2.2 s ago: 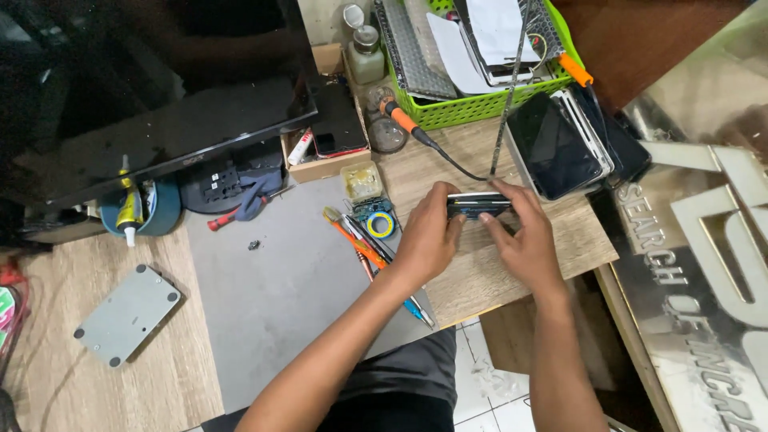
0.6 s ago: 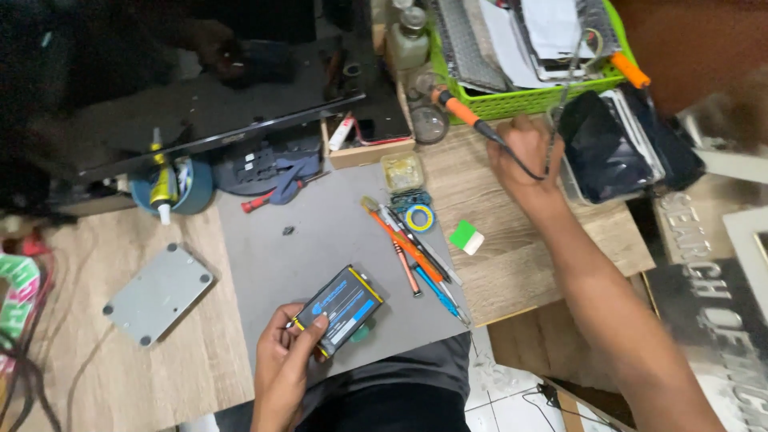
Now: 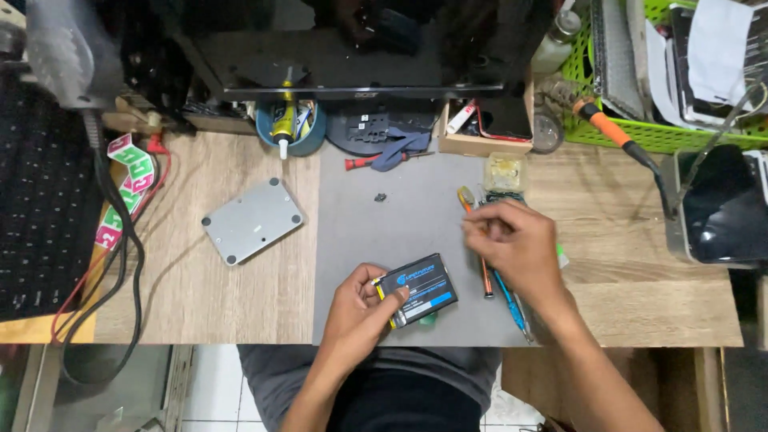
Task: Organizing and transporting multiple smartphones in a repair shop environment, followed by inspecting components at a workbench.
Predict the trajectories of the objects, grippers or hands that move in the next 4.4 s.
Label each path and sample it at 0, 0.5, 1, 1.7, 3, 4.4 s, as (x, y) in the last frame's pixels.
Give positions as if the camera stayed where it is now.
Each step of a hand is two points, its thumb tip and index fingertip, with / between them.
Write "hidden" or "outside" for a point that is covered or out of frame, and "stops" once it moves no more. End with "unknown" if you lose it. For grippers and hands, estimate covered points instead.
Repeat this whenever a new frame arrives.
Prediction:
black phone battery with blue label and yellow edges: (415, 290) (415, 292) (402, 292) (395, 291) (387, 292) (394, 300)
left hand: (404, 290)/(393, 287) (405, 290)/(392, 289) (388, 290)/(383, 287) (378, 291)/(374, 284) (369, 292)/(366, 289) (379, 298)/(374, 290)
right hand: (468, 227)/(468, 220) (436, 197)/(432, 189) (567, 275)/(582, 253) (575, 239)/(575, 212) (537, 148)/(552, 152) (548, 174)/(536, 158)

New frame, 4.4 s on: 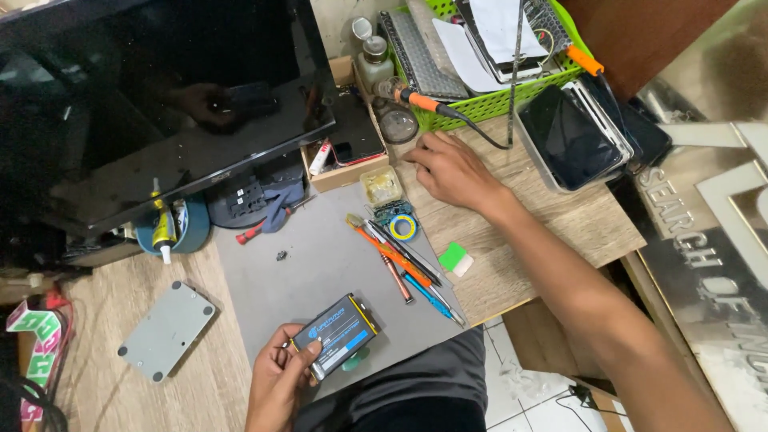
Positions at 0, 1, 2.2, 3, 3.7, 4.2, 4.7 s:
black phone battery with blue label and yellow edges: (335, 337) (340, 337) (333, 342) (335, 341) (334, 335) (329, 326) (306, 312)
small green and white card: (456, 259) (456, 259) (456, 259) (456, 259) (456, 259) (447, 251) (382, 279)
left hand: (317, 342)/(314, 335) (320, 345)/(320, 337) (313, 349)/(312, 341) (316, 350)/(314, 339) (317, 342)/(314, 333) (313, 329)/(309, 321) (294, 325)/(279, 305)
right hand: (422, 167)/(407, 158) (460, 166)/(439, 155) (473, 171)/(494, 145) (424, 195)/(409, 162) (459, 251)/(435, 223) (449, 257)/(443, 244) (400, 264)/(395, 244)

